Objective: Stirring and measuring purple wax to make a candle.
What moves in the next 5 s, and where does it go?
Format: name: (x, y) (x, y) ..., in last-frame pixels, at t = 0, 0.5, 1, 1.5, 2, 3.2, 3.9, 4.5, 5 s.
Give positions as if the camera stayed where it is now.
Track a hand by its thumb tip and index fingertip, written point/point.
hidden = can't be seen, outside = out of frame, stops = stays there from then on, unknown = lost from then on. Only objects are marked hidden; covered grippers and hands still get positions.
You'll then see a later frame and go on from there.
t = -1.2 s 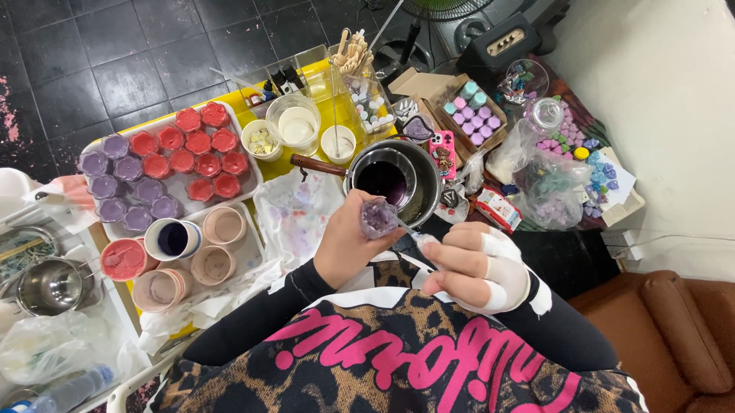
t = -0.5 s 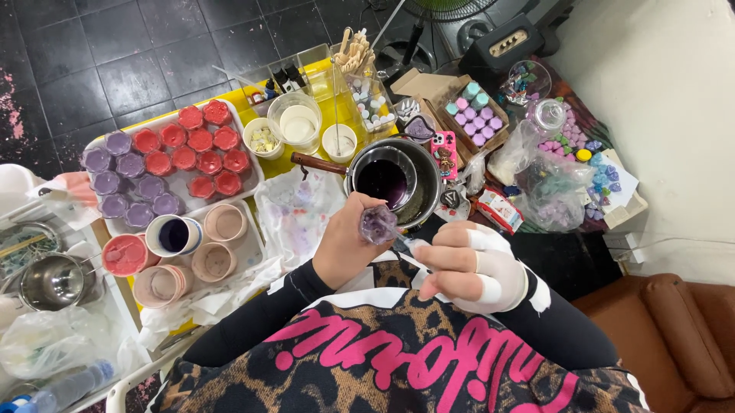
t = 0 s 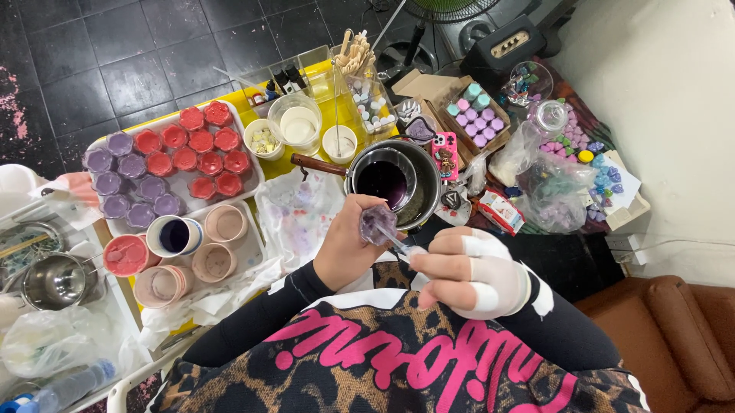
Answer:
thin metal spatula with white handle: (409, 250) (417, 247) (422, 237) (421, 246) (414, 247) (419, 246) (409, 253) (415, 248) (421, 247)
right hand: (413, 304)/(430, 282) (419, 296)/(442, 277) (423, 280)/(446, 265) (417, 292)/(442, 277) (407, 290)/(430, 277) (417, 295)/(442, 281) (412, 300)/(433, 282) (415, 301)/(439, 284) (418, 299)/(444, 288)

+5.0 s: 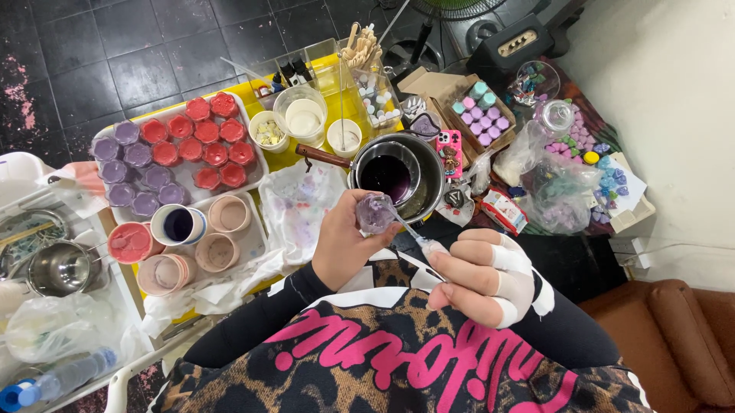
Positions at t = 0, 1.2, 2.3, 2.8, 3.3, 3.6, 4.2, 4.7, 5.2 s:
purple flower-shaped wax candle cup: (374, 212) (375, 214) (374, 214) (376, 220) (371, 222) (371, 216) (362, 212) (356, 205) (342, 221)
thin metal spatula with white handle: (425, 243) (420, 238) (421, 240) (420, 240) (417, 243) (411, 239) (423, 211) (423, 205) (449, 191)
left hand: (398, 228)/(378, 199) (394, 227)/(373, 198) (393, 227)/(374, 200) (387, 232)/(373, 200) (382, 227)/(370, 200) (383, 222)/(365, 193) (373, 216)/(360, 192) (368, 203)/(350, 185) (369, 221)/(345, 201)
right hand: (420, 296)/(447, 285) (413, 283)/(438, 273) (420, 287)/(446, 277) (414, 270)/(438, 271) (418, 263)/(443, 262) (402, 275)/(425, 272) (447, 199)/(456, 199) (450, 185)/(455, 189) (468, 190)/(473, 184)

